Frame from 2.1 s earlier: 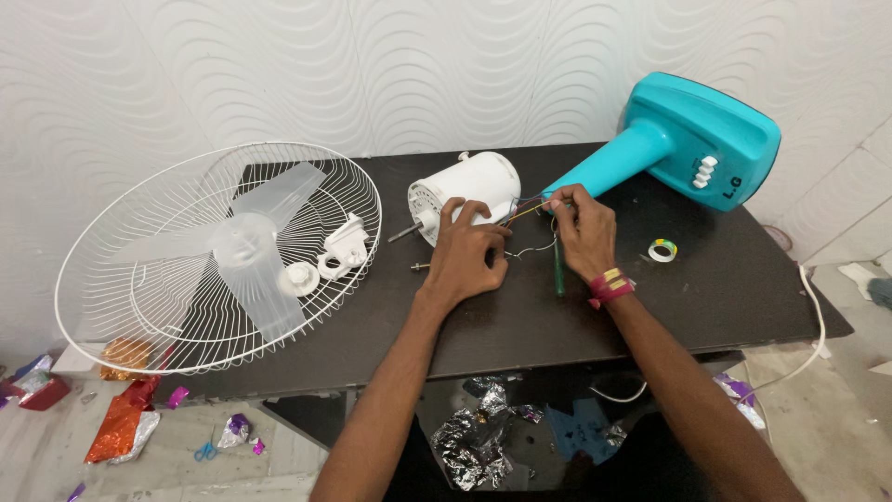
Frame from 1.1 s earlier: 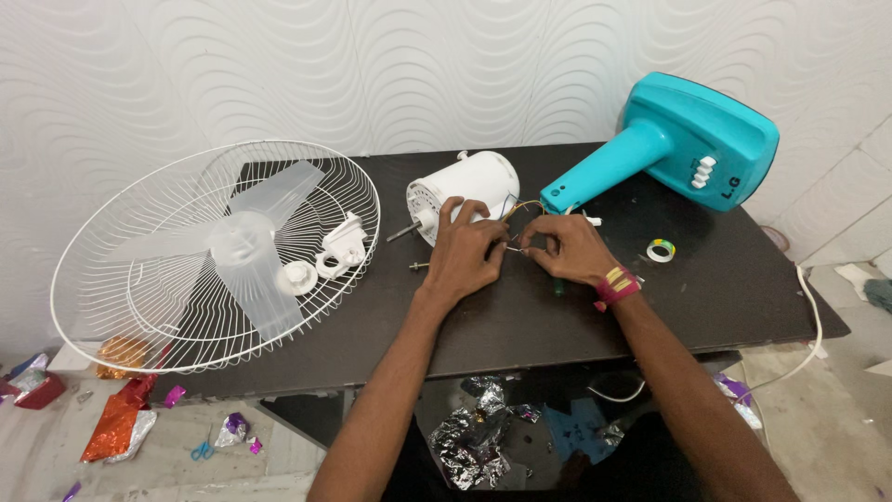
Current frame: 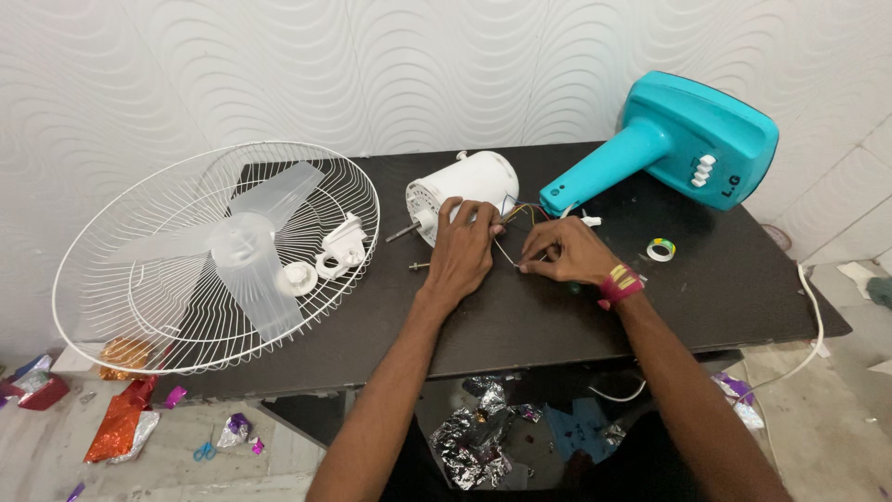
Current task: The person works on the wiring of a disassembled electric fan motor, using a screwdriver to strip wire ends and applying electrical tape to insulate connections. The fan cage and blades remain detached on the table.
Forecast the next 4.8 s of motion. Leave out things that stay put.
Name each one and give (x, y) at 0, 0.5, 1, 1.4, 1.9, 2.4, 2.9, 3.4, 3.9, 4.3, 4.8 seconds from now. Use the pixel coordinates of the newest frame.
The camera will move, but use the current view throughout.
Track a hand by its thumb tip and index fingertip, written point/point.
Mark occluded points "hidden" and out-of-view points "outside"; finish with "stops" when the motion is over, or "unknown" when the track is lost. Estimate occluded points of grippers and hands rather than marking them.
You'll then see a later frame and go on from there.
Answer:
small tape roll with yellow-green label: (661, 250) (661, 250) (661, 250) (661, 250) (661, 250) (661, 250) (661, 250) (658, 237) (558, 246) (537, 254) (526, 249)
bunch of thin coloured motor wires: (517, 229) (520, 227) (521, 231) (520, 228) (520, 232) (524, 230) (537, 235) (541, 236) (532, 230) stops
left hand: (498, 224)/(496, 221) (499, 223)/(497, 221) (501, 228)/(498, 220) (503, 230)/(497, 222) (509, 256)/(507, 224) (511, 253)/(504, 237) (505, 258)/(507, 233) (507, 243)/(505, 231) (538, 271)/(530, 225) (534, 264)/(539, 239) (518, 245)/(519, 232)
right hand: (524, 271)/(524, 264) (540, 237)/(543, 227) (542, 243)/(542, 262) (538, 235)/(532, 225) (533, 274)/(537, 257) (544, 236)/(539, 228) (682, 225)/(682, 217) (664, 243)/(667, 235) (569, 258)/(565, 247) (539, 261)/(538, 252) (532, 262)/(531, 250)

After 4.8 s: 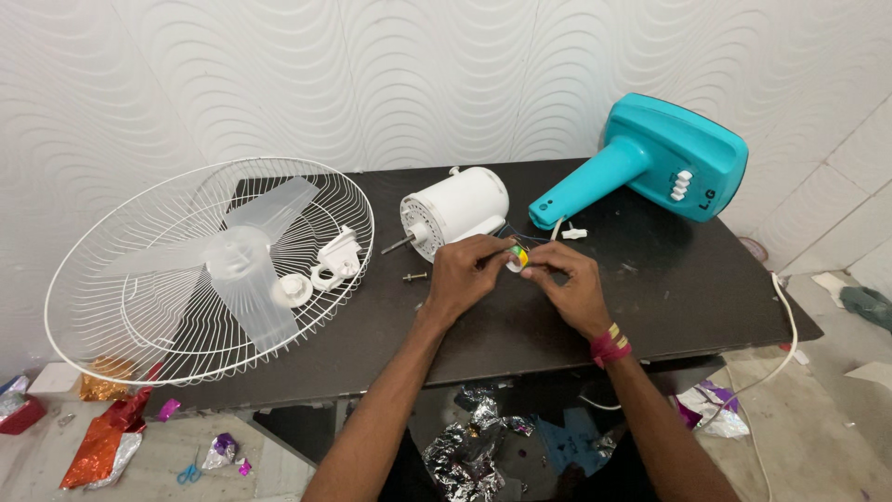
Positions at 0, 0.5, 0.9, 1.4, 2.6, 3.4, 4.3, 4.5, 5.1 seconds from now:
small tape roll with yellow-green label: (517, 258) (532, 249) (531, 254) (529, 257) (527, 260) (526, 260) (556, 253) (545, 254) (530, 260)
left hand: (509, 254)/(510, 242) (524, 277)/(521, 248) (514, 262)/(525, 248) (517, 258)/(523, 240) (516, 263)/(520, 247) (512, 258)/(513, 250) (514, 262)/(514, 258) (524, 259)/(518, 241) (526, 268)/(518, 235)
right hand: (522, 271)/(522, 259) (551, 245)/(535, 256) (547, 250)/(543, 254) (538, 265)/(537, 251) (528, 273)/(530, 259) (528, 275)/(528, 263) (550, 252)/(563, 236) (545, 257)/(551, 240) (534, 266)/(538, 245)

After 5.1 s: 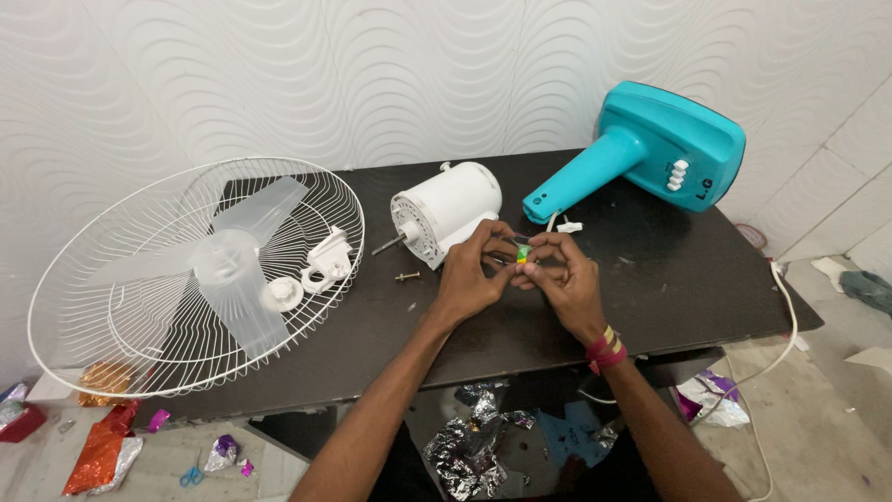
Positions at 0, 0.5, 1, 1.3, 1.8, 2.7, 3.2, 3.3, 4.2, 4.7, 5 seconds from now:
small tape roll with yellow-green label: (523, 257) (527, 259) (518, 265) (518, 264) (508, 278) (503, 272) (500, 298) stops
green-handled screwdriver: (548, 288) (548, 288) (548, 288) (548, 288) (548, 288) (548, 288) (553, 269) (558, 268) (561, 262) (556, 262) (568, 260)
left hand: (520, 265)/(510, 231) (522, 276)/(521, 244) (514, 276)/(519, 246) (515, 275)/(523, 247) (520, 276)/(512, 269) (516, 271)/(527, 257) (512, 288)/(526, 282) (511, 288)/(526, 283) (512, 288)/(524, 286) (513, 287)/(522, 277) (519, 281)/(508, 274)
right hand: (527, 263)/(531, 241) (526, 261)/(532, 246) (528, 260)/(529, 255) (529, 257)/(526, 255) (538, 253)/(536, 255) (553, 242)/(553, 229) (539, 275)/(551, 270) (550, 270)/(561, 263) (547, 260)/(553, 258) (543, 262)/(548, 261) (556, 256)/(560, 257)

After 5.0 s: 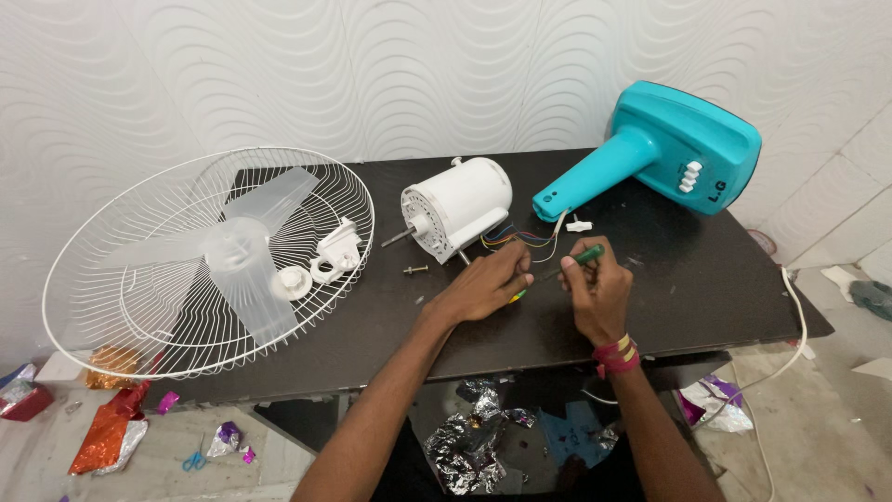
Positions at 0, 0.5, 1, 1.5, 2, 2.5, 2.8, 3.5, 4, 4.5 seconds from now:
small tape roll with yellow-green label: (516, 296) (516, 289) (510, 278) (513, 269) (525, 260) (525, 262) (523, 270) (515, 284) (515, 296) (507, 300)
left hand: (529, 279)/(517, 272) (533, 283)/(523, 278) (521, 280)/(521, 268) (527, 268)/(524, 264) (519, 253)/(523, 248) (523, 262)/(523, 256) (519, 270)/(522, 249) (521, 285)/(536, 277) (530, 282)/(543, 278) (523, 289)/(533, 289)
right hand: (568, 254)/(571, 256) (578, 247)/(580, 252) (581, 245)/(583, 248) (583, 245)/(587, 247) (549, 270)/(543, 271) (548, 267)/(541, 272) (551, 269)/(547, 273) (550, 262)/(549, 266) (580, 250)/(567, 251) (571, 251)/(565, 257)

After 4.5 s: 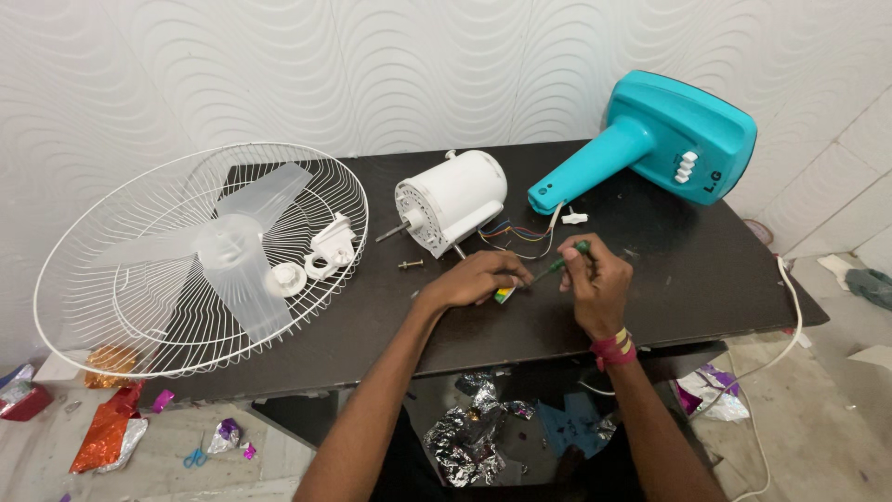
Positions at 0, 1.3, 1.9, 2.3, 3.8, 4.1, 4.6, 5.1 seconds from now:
small tape roll with yellow-green label: (503, 294) (508, 291) (517, 284) (508, 286) (498, 281) (503, 281) (501, 273) (504, 271)
green-handled screwdriver: (566, 258) (545, 256) (543, 251) (546, 248) (544, 262) (545, 261) (547, 276) (555, 276)
left hand: (518, 283)/(528, 283) (518, 279)/(530, 285) (523, 299)/(531, 287) (507, 299)/(525, 286) (504, 283)/(532, 246) (511, 281)/(528, 243) (506, 279)/(512, 255) (508, 274)/(518, 264)
right hand: (566, 244)/(561, 250) (534, 249)/(543, 254) (530, 246)/(538, 250) (529, 246)/(539, 253) (523, 286)/(522, 252) (515, 291)/(528, 253) (520, 277)/(530, 255) (532, 275)/(538, 272)

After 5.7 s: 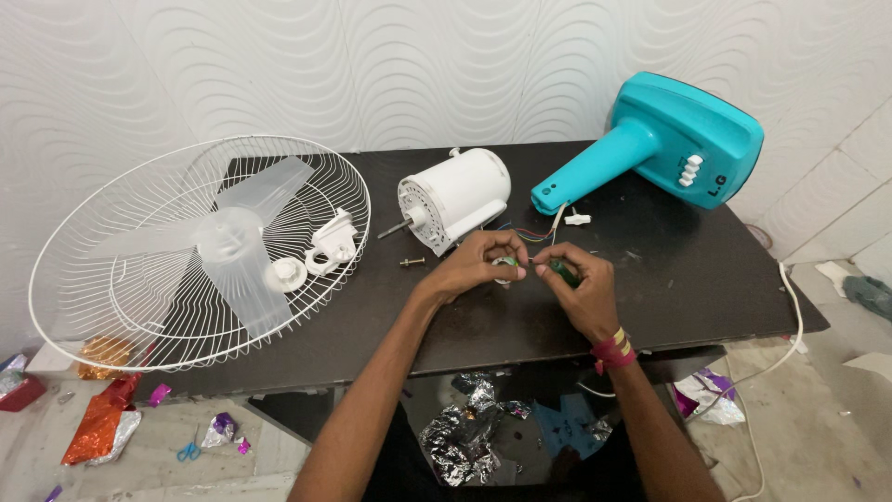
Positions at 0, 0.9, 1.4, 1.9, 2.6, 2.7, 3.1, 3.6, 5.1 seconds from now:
green-handled screwdriver: (562, 271) (562, 265) (579, 270) (575, 276) (592, 260) (582, 263) (567, 269) (565, 269) (554, 290)
left hand: (521, 274)/(522, 264) (515, 254)/(517, 250) (518, 263)/(517, 259) (517, 263)/(517, 259) (528, 275)/(520, 247) (528, 277)/(520, 249) (529, 275)/(521, 259) (519, 247)/(527, 245) (537, 274)/(518, 273)
right hand: (541, 267)/(538, 261) (541, 259)/(541, 253) (575, 278)/(577, 261) (584, 279)/(572, 267) (556, 269)/(556, 246) (549, 276)/(548, 256) (540, 267)/(542, 261) (550, 261)/(550, 257) (559, 291)/(540, 282)

